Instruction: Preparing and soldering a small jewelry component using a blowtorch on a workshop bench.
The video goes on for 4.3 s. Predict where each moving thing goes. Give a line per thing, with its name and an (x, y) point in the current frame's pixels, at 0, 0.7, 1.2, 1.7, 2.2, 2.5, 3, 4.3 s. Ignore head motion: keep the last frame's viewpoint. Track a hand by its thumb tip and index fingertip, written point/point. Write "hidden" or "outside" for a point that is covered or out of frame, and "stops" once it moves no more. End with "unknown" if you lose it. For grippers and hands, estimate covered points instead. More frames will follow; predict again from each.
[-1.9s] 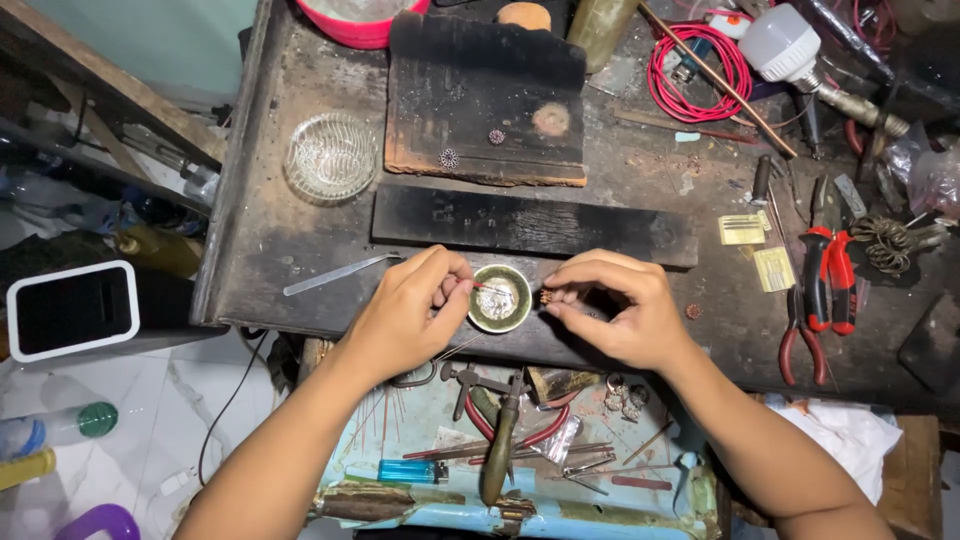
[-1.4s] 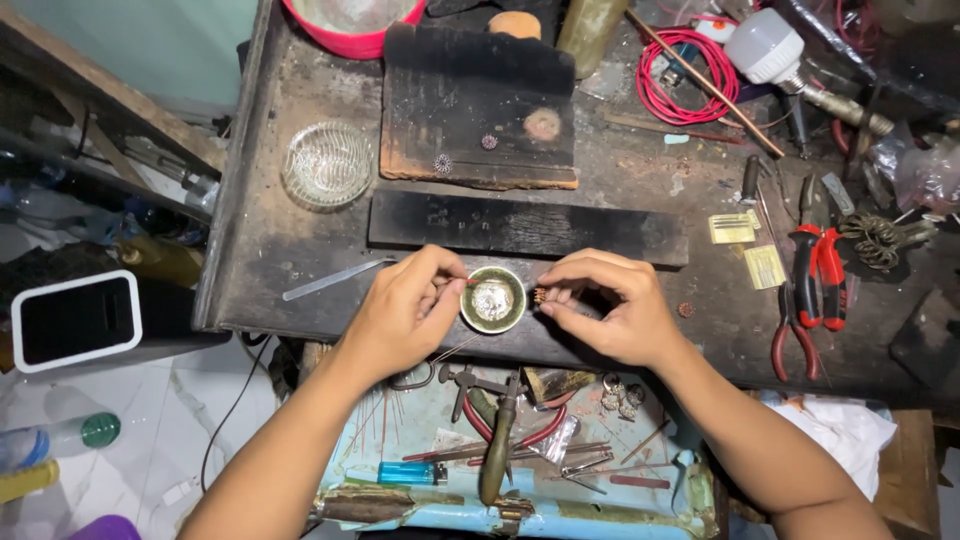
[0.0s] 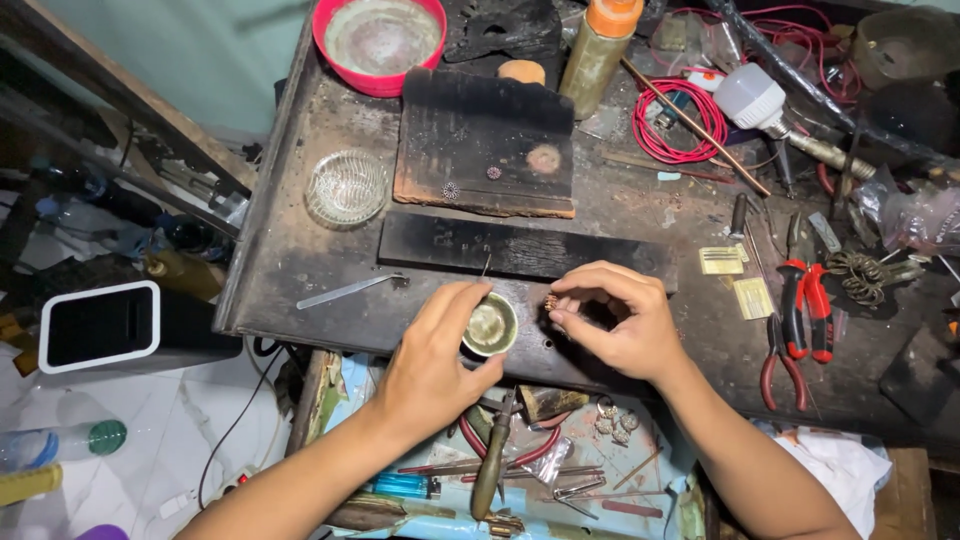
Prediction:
thin red-handled pick: (486, 267) (487, 267) (491, 269) (489, 269) (472, 291) (462, 304) (475, 307) (475, 306)
left hand: (496, 354)/(489, 289) (500, 354)/(494, 286) (503, 356)/(494, 287) (505, 350)/(494, 288) (458, 312)/(481, 305) (463, 304)/(472, 301) stops

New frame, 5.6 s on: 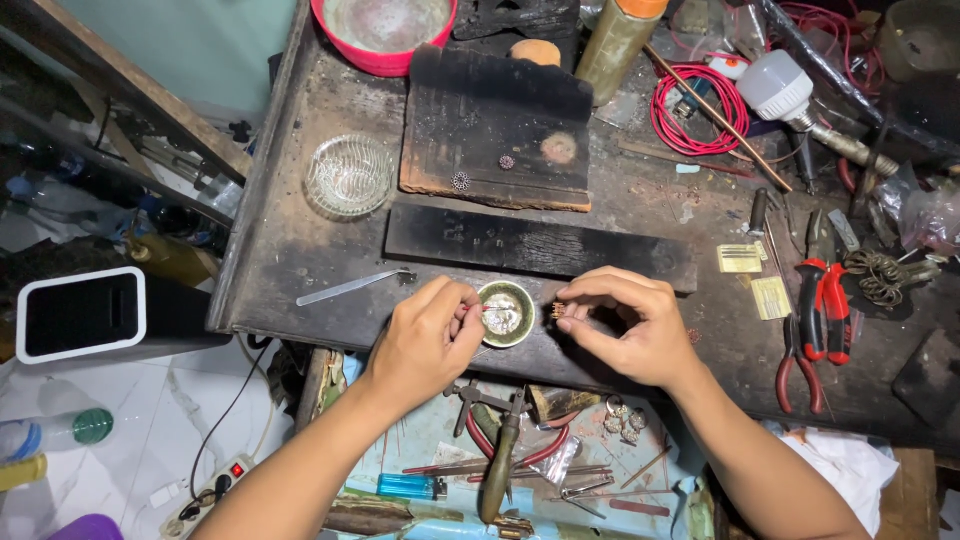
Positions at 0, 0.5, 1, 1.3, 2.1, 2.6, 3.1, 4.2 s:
thin red-handled pick: (486, 309) (493, 294) (503, 297) (506, 300) stops
left hand: (479, 308)/(476, 313) (487, 293)/(489, 299) (501, 293)/(498, 303) (507, 298)/(503, 305) stops

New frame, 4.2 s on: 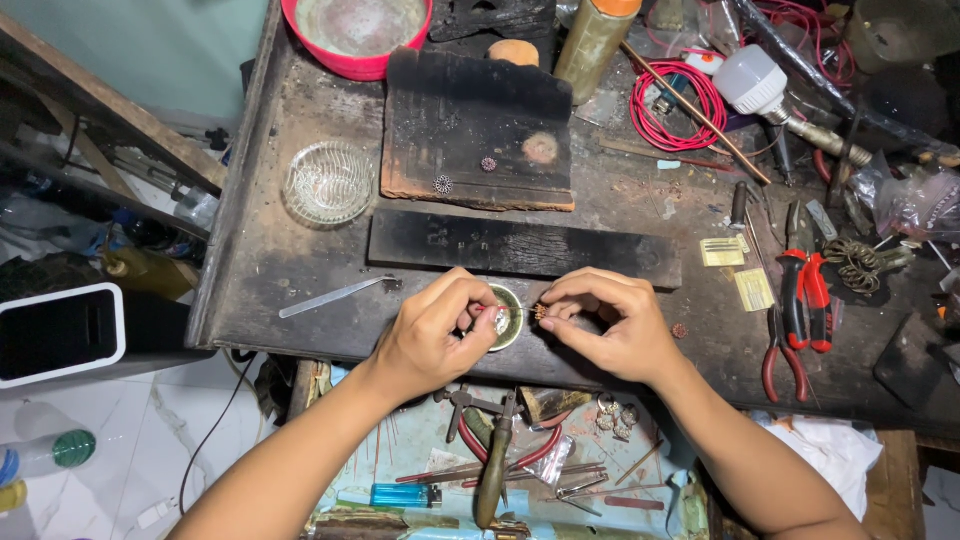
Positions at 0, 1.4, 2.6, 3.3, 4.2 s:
thin red-handled pick: (494, 309) (471, 309) (488, 314) stops
left hand: (496, 307)/(494, 311) (466, 306)/(463, 312) (490, 314)/(490, 312) stops

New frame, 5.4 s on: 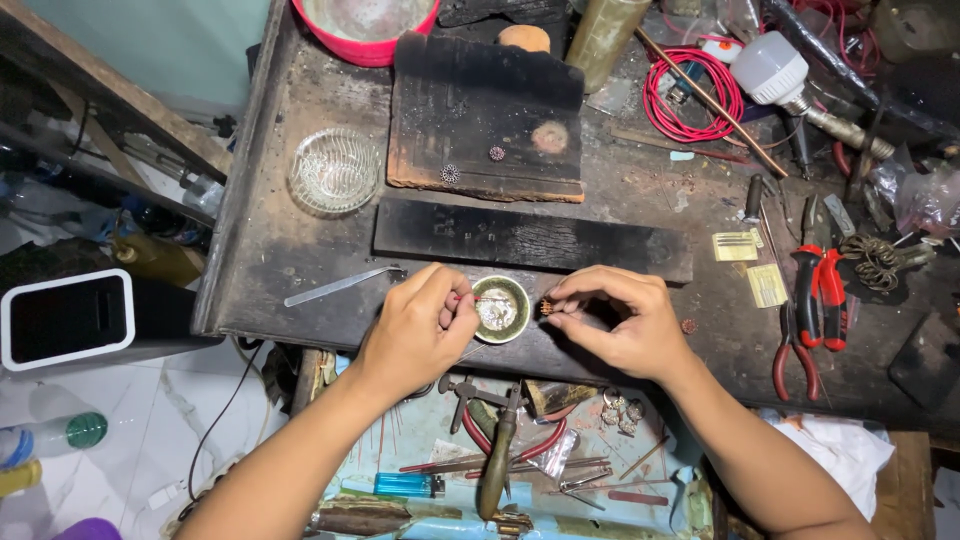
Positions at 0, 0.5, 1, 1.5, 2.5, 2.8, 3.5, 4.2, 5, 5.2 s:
thin red-handled pick: (477, 300) (478, 303) (483, 300) (494, 306) (497, 308) (475, 296) (477, 297) (478, 301) (482, 302) (490, 306)
left hand: (469, 299)/(467, 305) (470, 301)/(468, 309) (471, 301)/(471, 305) (491, 306)/(492, 304) (495, 309)/(497, 305) (469, 295)/(470, 298) (468, 297)/(467, 304) (471, 300)/(468, 306) (474, 302)/(474, 307) (483, 305)/(485, 306)

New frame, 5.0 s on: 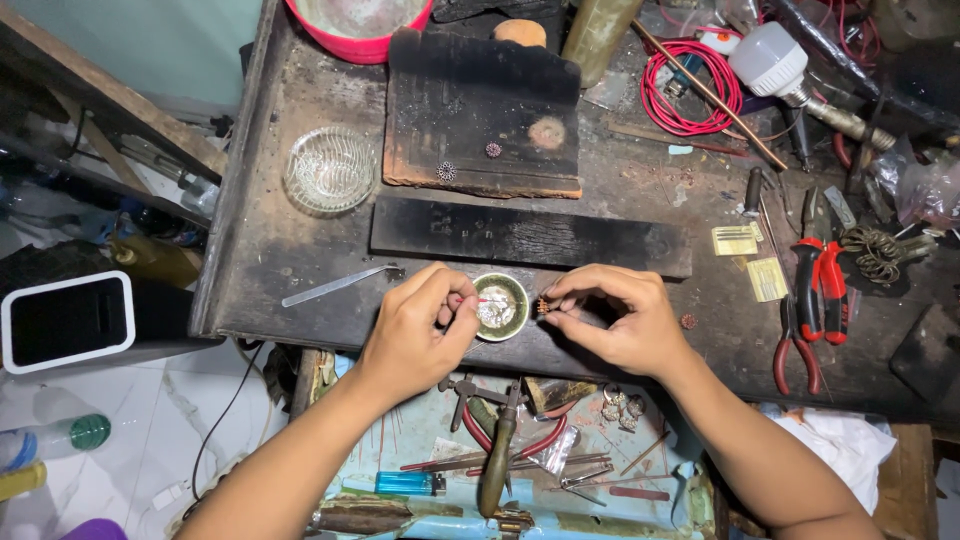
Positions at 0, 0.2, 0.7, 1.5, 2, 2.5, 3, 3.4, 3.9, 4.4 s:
left hand: (472, 300)/(472, 305) (480, 303)/(482, 304) (491, 306)/(493, 301) (492, 305)/(495, 301) (491, 305)/(493, 300) (493, 305)/(495, 301) (488, 303)/(490, 299) (466, 296)/(466, 300) stops

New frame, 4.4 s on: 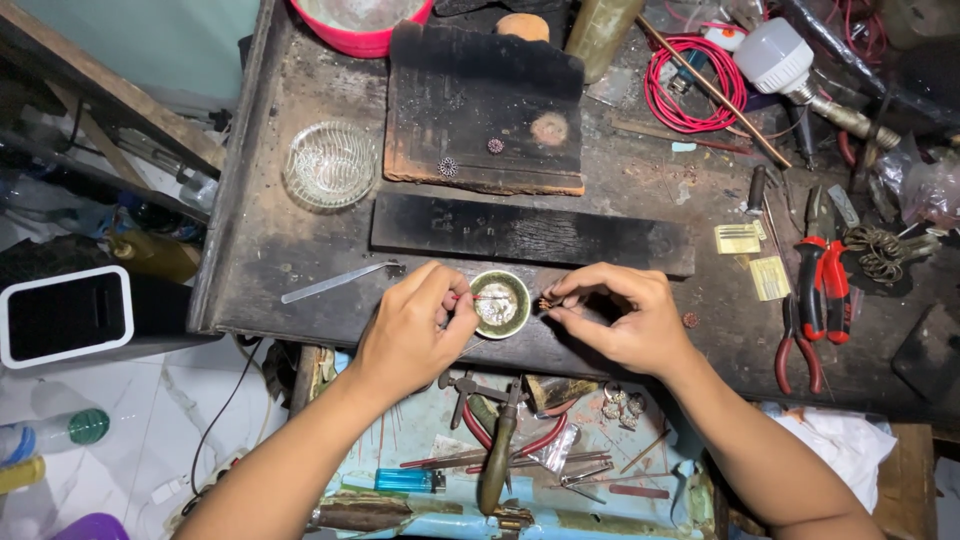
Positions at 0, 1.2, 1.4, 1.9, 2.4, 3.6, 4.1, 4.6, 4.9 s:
thin red-handled pick: (477, 299) (496, 307) (495, 307) (495, 306) (496, 307) (482, 303) (477, 303) (479, 289) (481, 288)
left hand: (468, 297)/(465, 303) (492, 308)/(493, 306) (494, 307)/(494, 307) (489, 307)/(489, 307) (494, 309)/(493, 309) (473, 300)/(472, 306) (472, 302)/(471, 304) (476, 295)/(470, 286) (468, 288)/(467, 276)
right hand: (550, 308)/(555, 294) (550, 310)/(555, 296) (549, 311)/(555, 295) (549, 310)/(556, 297) (548, 313)/(556, 295) (548, 313)/(557, 296) (550, 314)/(558, 292) (551, 315)/(570, 275) (554, 312)/(572, 271)

